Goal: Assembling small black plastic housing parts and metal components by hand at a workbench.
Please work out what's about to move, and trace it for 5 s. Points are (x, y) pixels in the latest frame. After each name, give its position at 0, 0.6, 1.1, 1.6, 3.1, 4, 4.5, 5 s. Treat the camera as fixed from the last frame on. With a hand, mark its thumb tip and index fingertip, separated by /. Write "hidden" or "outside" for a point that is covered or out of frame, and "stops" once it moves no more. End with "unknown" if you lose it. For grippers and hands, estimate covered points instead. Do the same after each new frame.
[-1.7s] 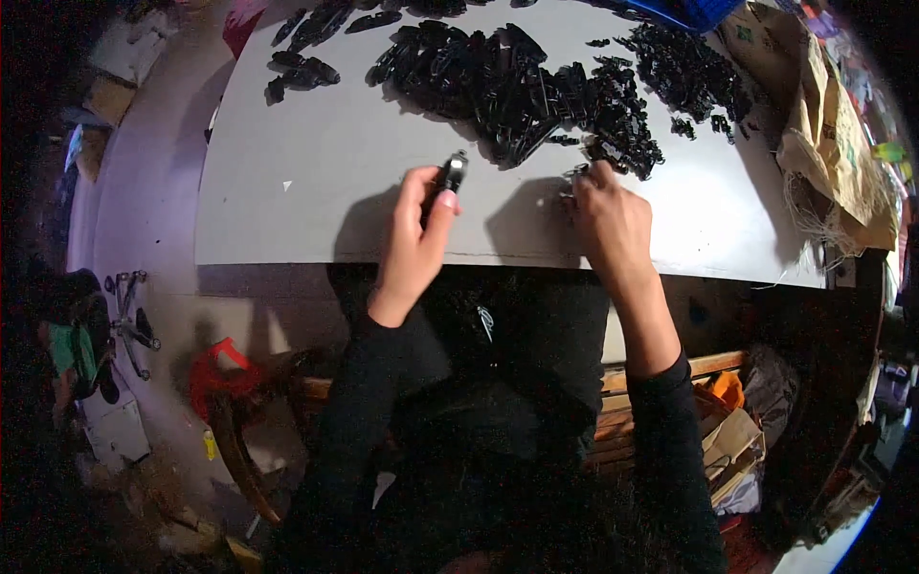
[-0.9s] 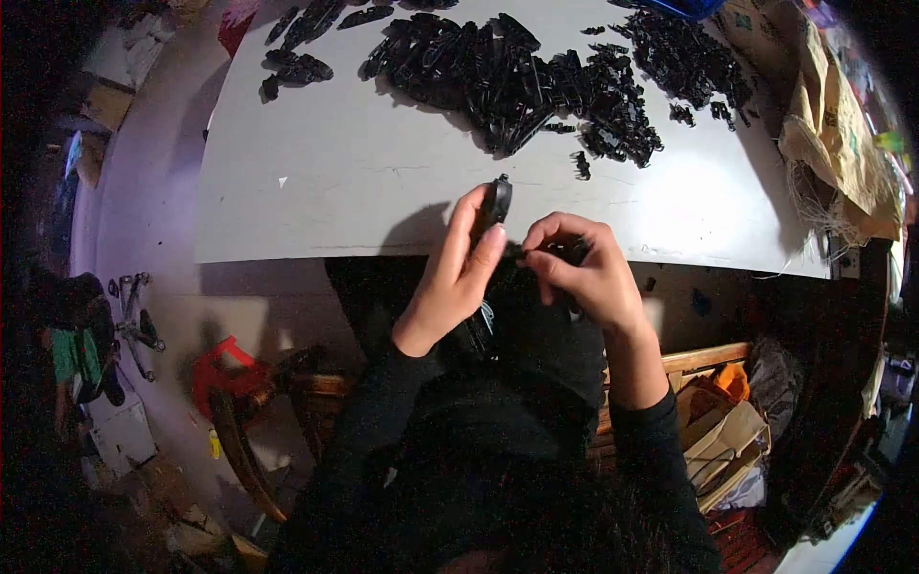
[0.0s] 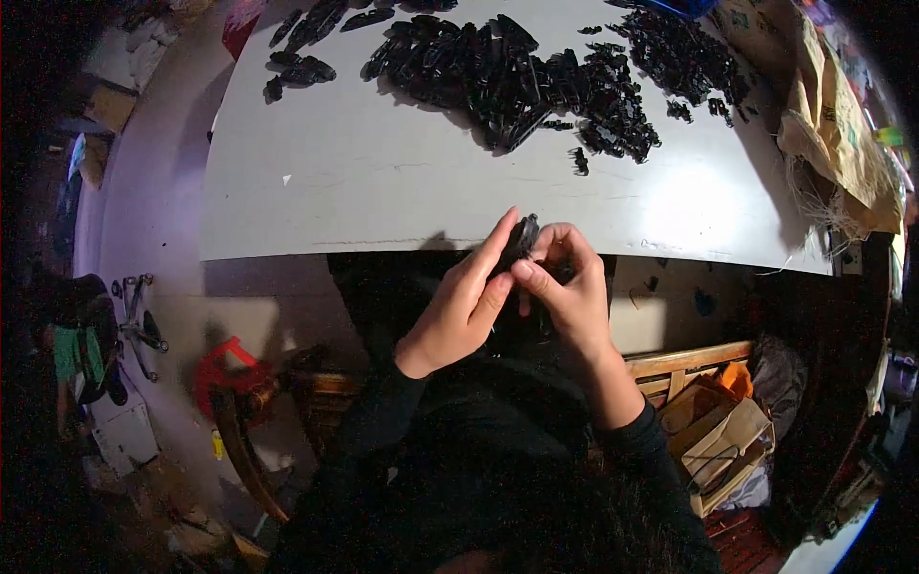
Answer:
black plastic housing: (528, 126) (527, 122) (499, 184) (532, 208) (590, 208) hidden hidden hidden
black plastic housing: hidden hidden hidden hidden (521, 123) (589, 208) (595, 221) (600, 233)
black plastic housing: hidden hidden hidden hidden hidden hidden (529, 82) (519, 166)
small black clip part: (579, 161) (580, 162) (555, 223) (545, 222) hidden hidden hidden hidden
left hand: (511, 276)/(509, 208) (527, 173)/(537, 146) (481, 185)/(498, 169) (523, 221)/(522, 176) (520, 146)/(507, 124) (566, 219)/(576, 167) (531, 77)/(524, 60) (506, 153)/(525, 141)
right hand: (521, 255)/(527, 259) (570, 183)/(574, 166) (562, 226)/(560, 227) (542, 231)/(545, 229) (555, 195)/(555, 191) (583, 197)/(585, 203) (594, 150)/(603, 143) (575, 178)/(579, 176)

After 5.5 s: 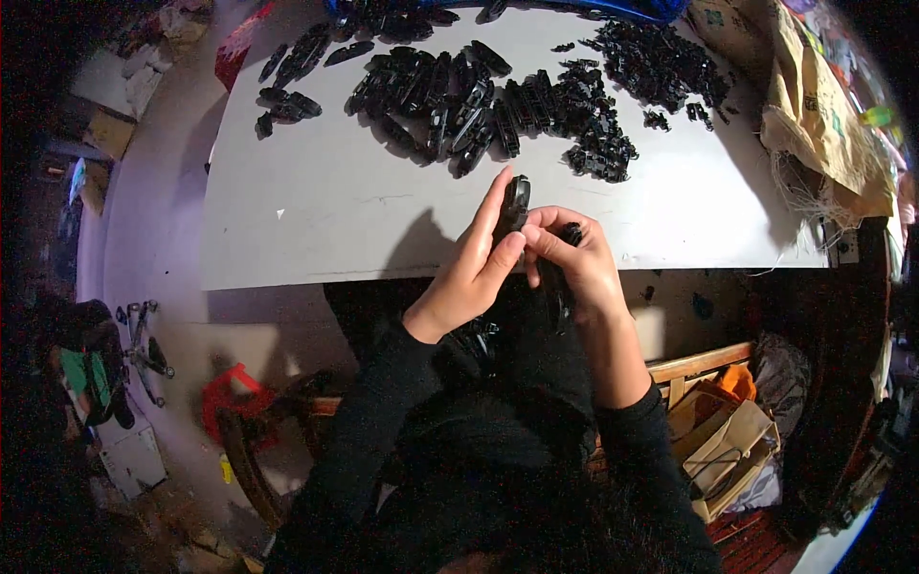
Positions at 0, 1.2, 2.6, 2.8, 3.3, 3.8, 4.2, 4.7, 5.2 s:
black plastic housing: hidden (476, 185) (566, 170) (572, 178) (577, 225) (563, 232) hidden hidden hidden
black plastic housing: hidden hidden (479, 128) (489, 165) (502, 199) (526, 206) (545, 229) (571, 203) (575, 242)
black plastic housing: hidden hidden hidden hidden (471, 130) (471, 130) (471, 130) (487, 152) (490, 186)
small black clip part: hidden hidden hidden (553, 162) (553, 162) (553, 162) (553, 162) (541, 175) (529, 216)
left hand: (517, 234)/(507, 174) (471, 196)/(461, 171) (504, 157)/(494, 140) (482, 167)/(486, 149) (497, 202)/(507, 178) (515, 227)/(519, 180) (527, 234)/(532, 186) (478, 165)/(470, 149) (496, 196)/(493, 170)
right hand: (523, 228)/(522, 234) (602, 176)/(604, 165) (568, 177)/(573, 154) (557, 181)/(563, 169) (540, 221)/(542, 219) (533, 237)/(525, 216) (558, 205)/(553, 220) (547, 186)/(553, 177) (539, 224)/(539, 219)

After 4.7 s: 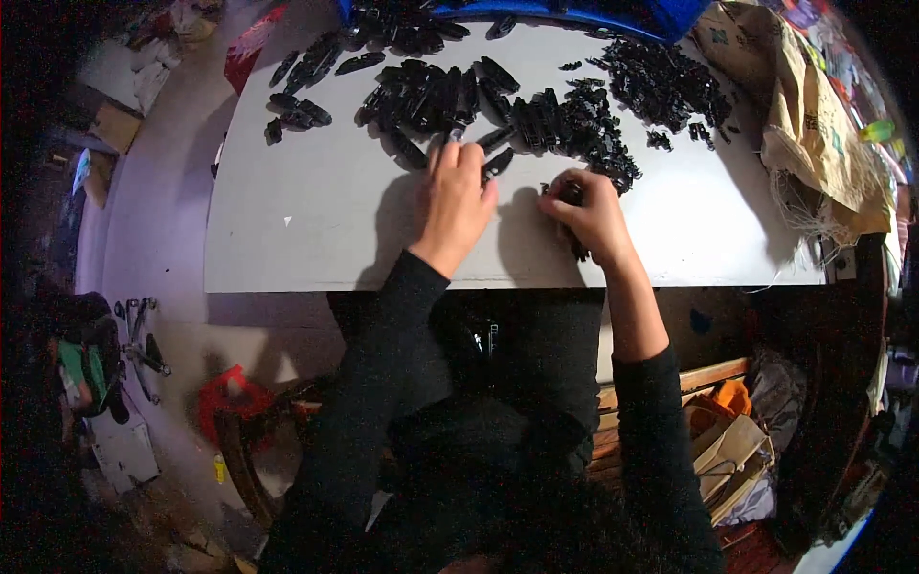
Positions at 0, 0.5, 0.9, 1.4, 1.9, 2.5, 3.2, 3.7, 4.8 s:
black plastic housing: (574, 218) (578, 257) hidden hidden hidden hidden hidden hidden hidden
black plastic housing: (494, 166) (497, 201) (544, 223) (534, 220) (545, 219) (561, 230) hidden hidden hidden
black plastic housing: (408, 149) (408, 149) (408, 149) (408, 149) (408, 149) (408, 149) (401, 160) (470, 223) hidden
small black clip part: (546, 191) (534, 231) hidden hidden hidden hidden hidden hidden hidden
left hand: (485, 179)/(477, 163) (502, 210)/(499, 184) (541, 247)/(539, 201) (541, 245)/(537, 193) (538, 234)/(542, 193) (552, 247)/(563, 214) (404, 173)/(411, 146) (475, 226)/(478, 206) (545, 269)/(550, 221)
right hand: (551, 201)/(557, 193) (543, 239)/(544, 234) (552, 238)/(548, 234) (552, 227)/(550, 224) (559, 220)/(564, 205) (567, 221)/(573, 209) (540, 279)/(539, 271) (589, 224)/(596, 221) (545, 250)/(551, 229)

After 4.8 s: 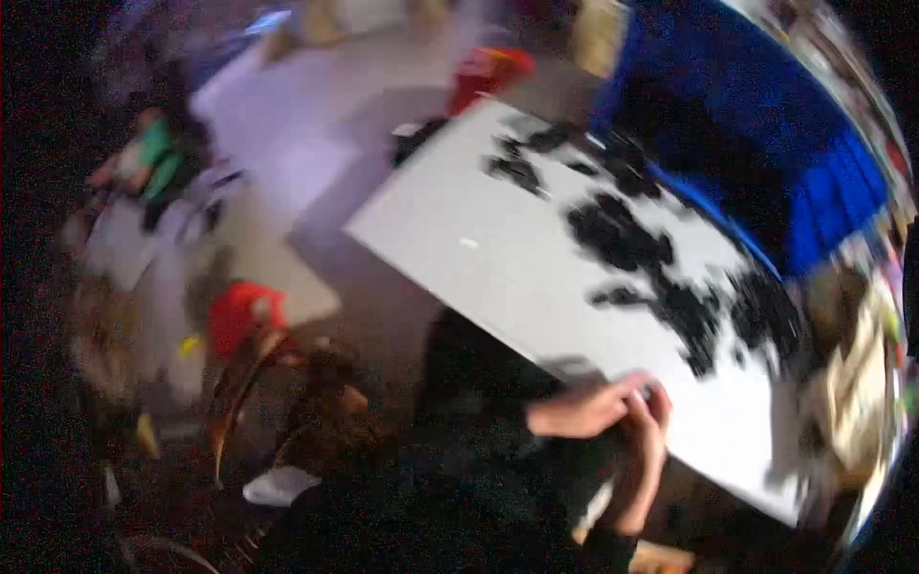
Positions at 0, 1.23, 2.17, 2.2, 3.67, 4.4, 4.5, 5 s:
black plastic housing: hidden (655, 346) (631, 372) (633, 372) (676, 396) (659, 430) (652, 427) hidden
black plastic housing: (650, 309) (650, 309) (650, 309) (650, 309) (652, 304) (656, 363) (660, 369) (635, 409)
left hand: (629, 408)/(655, 379) (649, 355)/(655, 344) (630, 387)/(639, 361) (630, 388)/(639, 361) (646, 328)/(661, 299) (638, 366)/(648, 352) (641, 372)/(651, 351) (601, 417)/(634, 393)
right hand: (634, 396)/(644, 384) (710, 386)/(718, 382) (640, 403)/(637, 404) (638, 402)/(636, 404) (695, 366)/(697, 365) (652, 397)/(648, 399) (644, 395)/(641, 397) (610, 411)/(609, 417)

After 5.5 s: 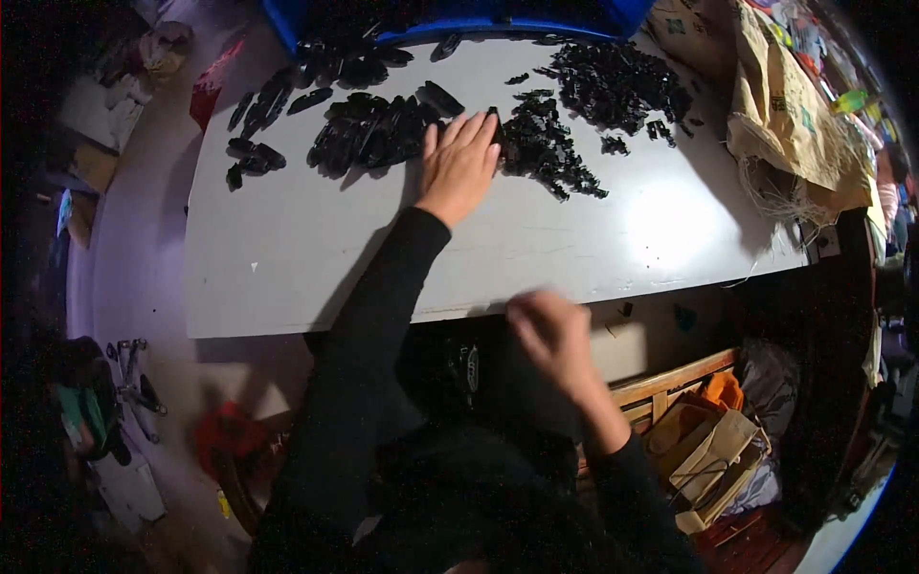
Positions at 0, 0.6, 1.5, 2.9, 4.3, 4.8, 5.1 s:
black plastic housing: hidden (497, 195) (547, 270) (546, 283) hidden hidden hidden
black plastic housing: hidden hidden (446, 223) (476, 245) (590, 257) (617, 219) (611, 268)
black plastic housing: hidden hidden (419, 220) (419, 220) (419, 220) (415, 222) (450, 251)
small black clip part: hidden hidden hidden hidden hidden (583, 190) (582, 228)
left hand: (493, 150)/(491, 118) (484, 204)/(500, 173) (527, 292)/(539, 239) (464, 245)/(475, 220) (462, 269)/(457, 227) (407, 231)/(407, 209) (436, 255)/(456, 237)
right hand: (524, 313)/(519, 302) (555, 221)/(559, 224) (537, 275)/(543, 274) (507, 275)/(510, 275) (597, 223)/(588, 227) (600, 187)/(605, 179) (590, 229)/(590, 230)

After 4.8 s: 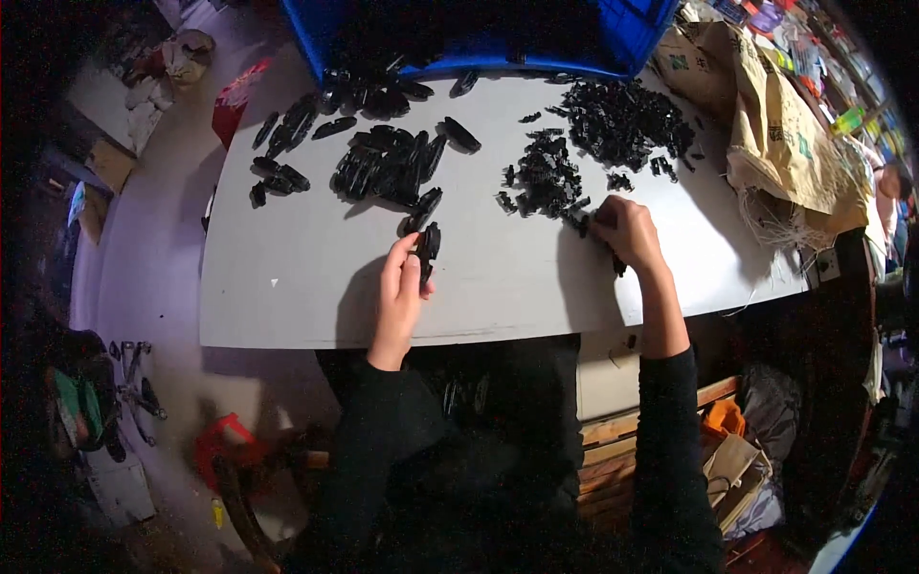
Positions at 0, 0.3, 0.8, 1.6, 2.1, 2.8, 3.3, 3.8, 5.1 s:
black plastic housing: (616, 251) (610, 297) (534, 345) hidden hidden hidden hidden hidden hidden
black plastic housing: (427, 253) (459, 281) (475, 298) (483, 360) hidden hidden hidden hidden hidden
black plastic housing: (422, 210) (422, 210) (422, 210) (422, 210) (434, 201) (465, 275) (535, 287) (586, 244) hidden
small black clip part: (584, 224) (583, 261) (494, 316) hidden hidden hidden hidden hidden hidden
left hand: (419, 261)/(418, 240) (446, 284)/(465, 268) (472, 310)/(475, 274) (473, 378)/(482, 322) (434, 218)/(418, 204) (461, 289)/(460, 251) (489, 252)/(481, 204) (438, 185)/(439, 155) (510, 332)/(509, 275)
right hand: (600, 221)/(605, 213) (590, 261)/(590, 262) (499, 323)/(500, 323) (476, 367)/(481, 349) (511, 199)/(522, 192) (474, 296)/(476, 298) (543, 275)/(544, 274) (575, 242)/(587, 232) (510, 322)/(519, 316)

